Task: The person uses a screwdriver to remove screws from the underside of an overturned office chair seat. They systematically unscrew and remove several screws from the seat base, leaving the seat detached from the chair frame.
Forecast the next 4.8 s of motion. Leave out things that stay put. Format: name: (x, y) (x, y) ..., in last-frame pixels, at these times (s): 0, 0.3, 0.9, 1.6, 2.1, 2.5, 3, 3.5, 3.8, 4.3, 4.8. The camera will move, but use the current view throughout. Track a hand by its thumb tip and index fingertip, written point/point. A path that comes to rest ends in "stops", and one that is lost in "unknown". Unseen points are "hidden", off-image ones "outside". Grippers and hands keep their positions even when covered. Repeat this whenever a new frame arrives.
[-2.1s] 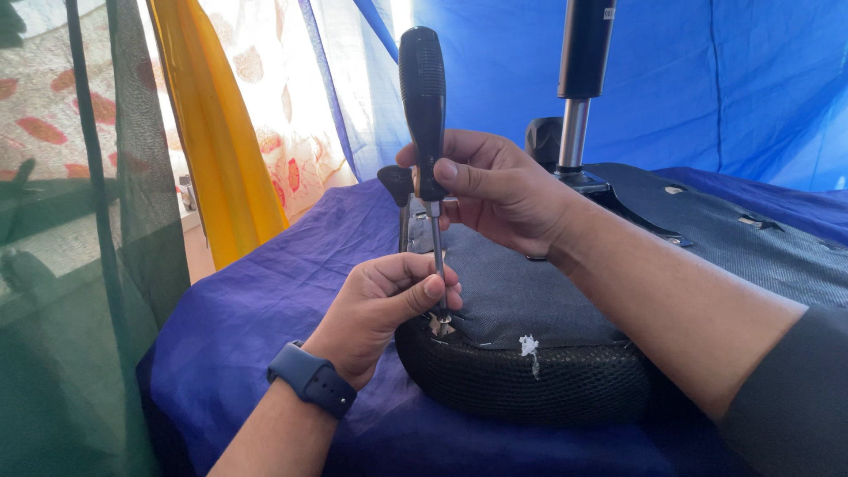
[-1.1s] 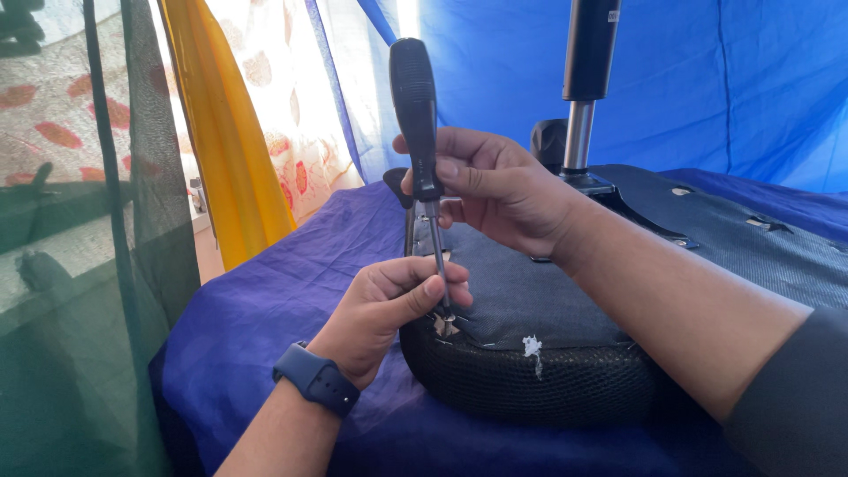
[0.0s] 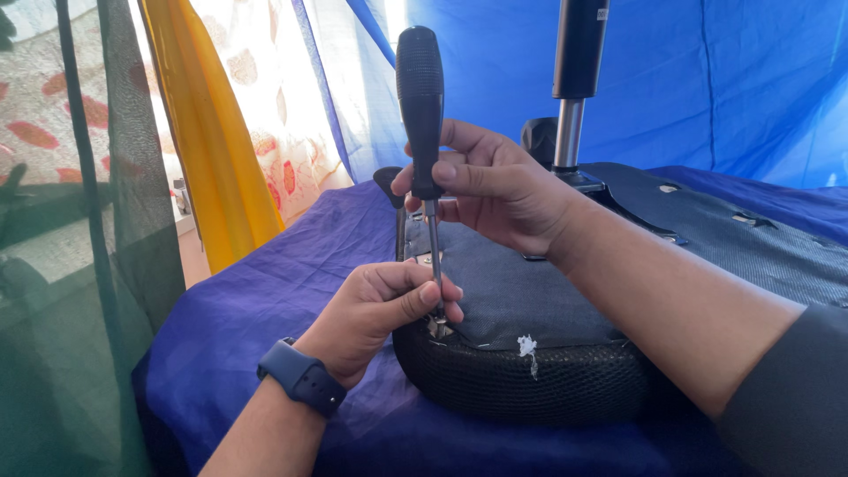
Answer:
left hand: (439, 287)/(458, 295) (434, 284)/(452, 286) (433, 275)/(448, 282) (432, 276)/(442, 275) (429, 273)/(444, 274) (426, 269)/(450, 272) (419, 267)/(448, 271) (428, 273)/(449, 276) (426, 270)/(451, 265) (426, 268)/(444, 276) (426, 272)/(441, 278)
right hand: (440, 171)/(410, 147) (442, 164)/(406, 152) (436, 165)/(400, 154) (425, 172)/(399, 154) (425, 168)/(402, 150) (444, 167)/(395, 150) (437, 166)/(388, 157) (438, 164)/(402, 163) (427, 161)/(398, 159) (418, 160)/(394, 152) (422, 159)/(396, 147)

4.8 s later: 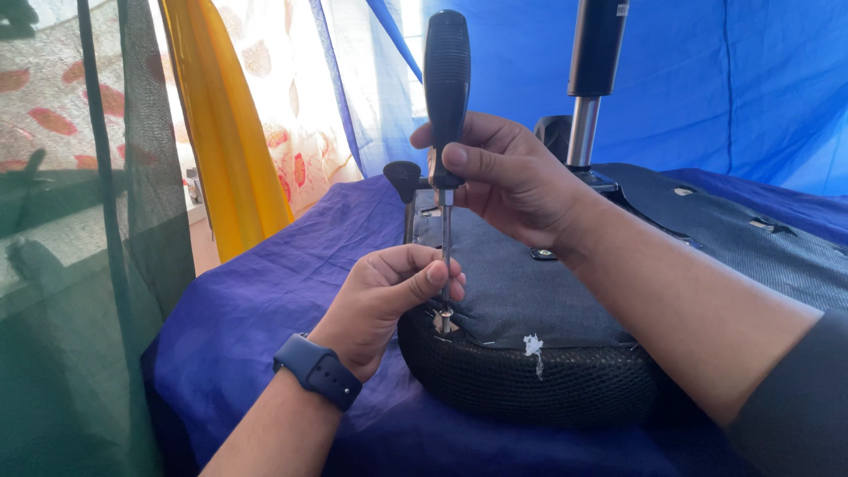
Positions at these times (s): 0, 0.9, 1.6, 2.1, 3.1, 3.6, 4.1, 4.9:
black-handled screwdriver: (445, 159) (431, 160) (455, 161) (465, 162) (441, 161) (438, 159) (450, 158) (432, 159)
left hand: (441, 266)/(455, 272) (443, 270)/(454, 276) (448, 273)/(457, 272) (450, 280)/(454, 273) (455, 287)/(461, 288) (453, 282)/(463, 282) (451, 278)/(459, 289) (435, 281)/(454, 275)
right hand: (443, 151)/(416, 139) (438, 158)/(418, 144) (444, 147)/(411, 137) (437, 149)/(412, 139) (455, 134)/(433, 135) (448, 147)/(428, 139) (457, 139)/(428, 132) (442, 131)/(411, 128)

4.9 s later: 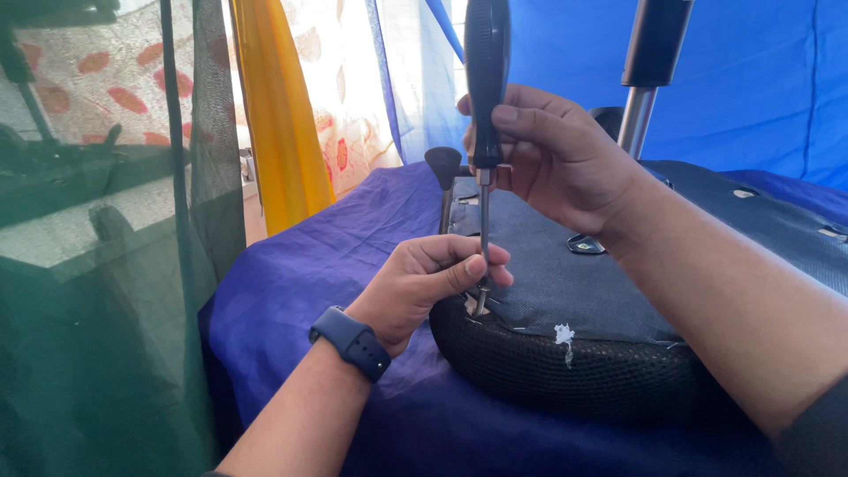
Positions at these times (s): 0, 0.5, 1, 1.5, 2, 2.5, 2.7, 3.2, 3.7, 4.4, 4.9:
black-handled screwdriver: (486, 140) (490, 140) (494, 141) (507, 128) (521, 120) (514, 134) (514, 135) (515, 137) (521, 140) (532, 124) (519, 134)
small metal screw: (481, 299) (486, 301) (492, 301) (486, 289) (480, 288) (484, 283) (484, 283) (485, 257) hidden hidden hidden
left hand: (480, 263)/(499, 259) (477, 254)/(504, 248) (490, 264)/(499, 256) (498, 305)/(508, 257) (499, 309)/(492, 278) (495, 305)/(488, 269) (498, 306)/(494, 272) (480, 267)/(496, 245) (397, 248)/(402, 237) (392, 259)/(402, 253) (402, 248)/(409, 243)
right hand: (502, 111)/(467, 108) (507, 119)/(475, 114) (517, 123)/(474, 104) (525, 107)/(503, 97) (534, 95)/(528, 94) (524, 108)/(514, 104) (526, 107)/(514, 103) (526, 111)/(516, 109) (529, 112)/(521, 114) (538, 103)/(535, 104) (526, 117)/(521, 116)

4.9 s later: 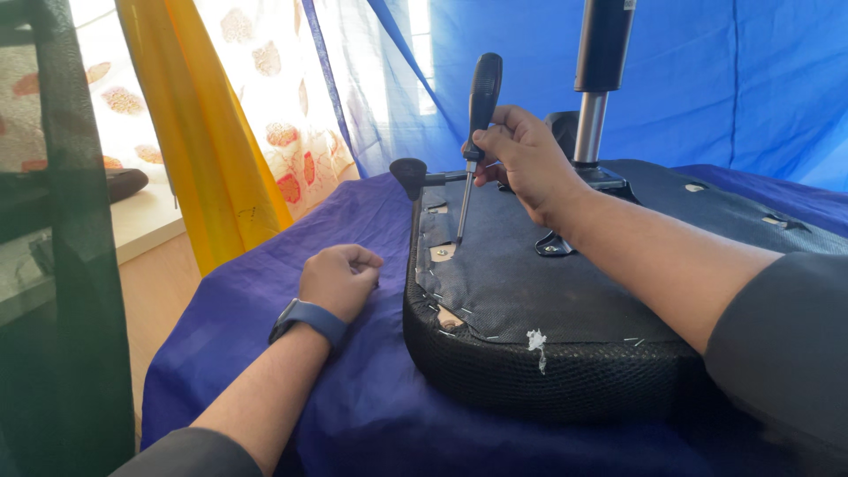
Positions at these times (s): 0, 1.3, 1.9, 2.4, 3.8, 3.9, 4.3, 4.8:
black-handled screwdriver: (474, 148) (445, 152) (437, 153) (433, 153) stops
left hand: (372, 267)/(379, 261) (438, 215)/(452, 199) (429, 203)/(451, 202) (435, 211)/(443, 207) (437, 216)/(447, 215) (431, 215)/(450, 210) (435, 217)/(444, 209) (434, 219)/(441, 204)
right hand: (479, 132)/(474, 131) (447, 142)/(435, 131) (441, 144)/(424, 125) (438, 140)/(421, 135) (423, 159)/(420, 147) stops

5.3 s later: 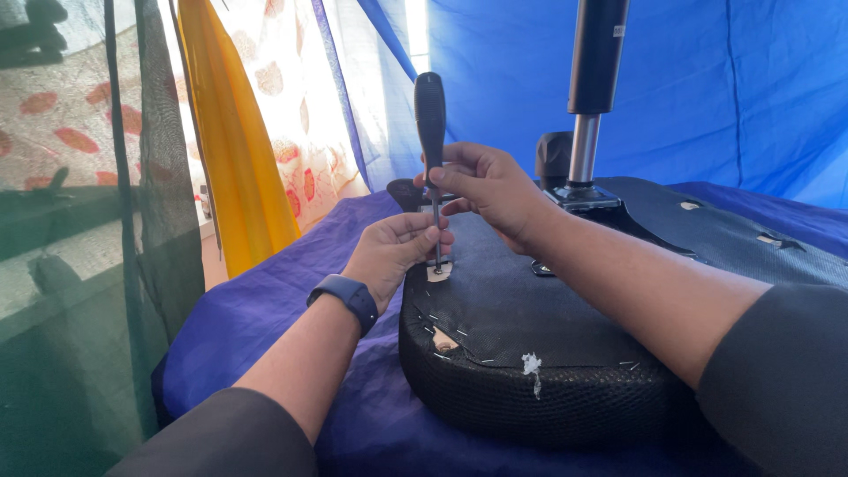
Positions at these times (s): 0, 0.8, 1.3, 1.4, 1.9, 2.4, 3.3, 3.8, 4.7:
right hand: (436, 176)/(427, 163) (430, 173)/(437, 159) (432, 177)/(436, 158) (434, 176)/(436, 158) (430, 175)/(431, 151) (431, 173)/(427, 143) (436, 168)/(424, 150) (432, 170)/(428, 145) (432, 168)/(426, 154)

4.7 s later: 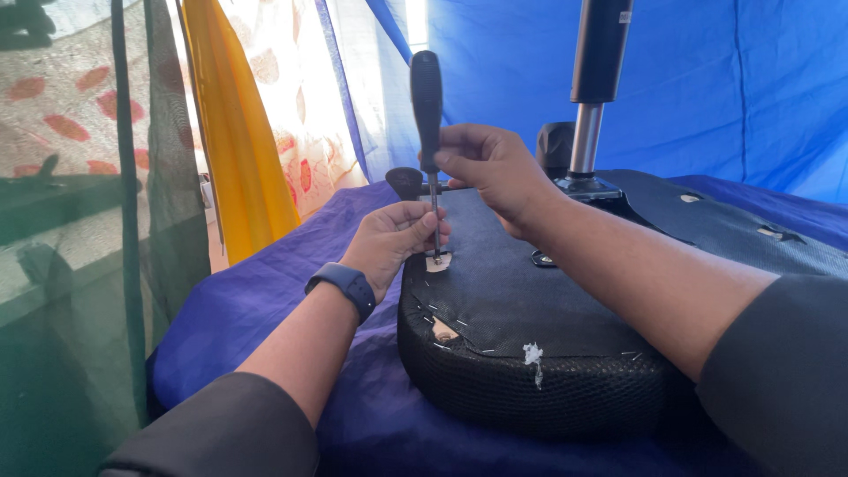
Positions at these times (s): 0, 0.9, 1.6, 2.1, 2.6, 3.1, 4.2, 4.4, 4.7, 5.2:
right hand: (436, 156)/(430, 142) (437, 149)/(435, 137) (435, 159)/(439, 118) (438, 150)/(433, 134) (436, 156)/(438, 132) (437, 149)/(433, 129) (432, 159)/(430, 137) (435, 155)/(432, 135) (430, 157)/(429, 141) (436, 152)/(434, 143)

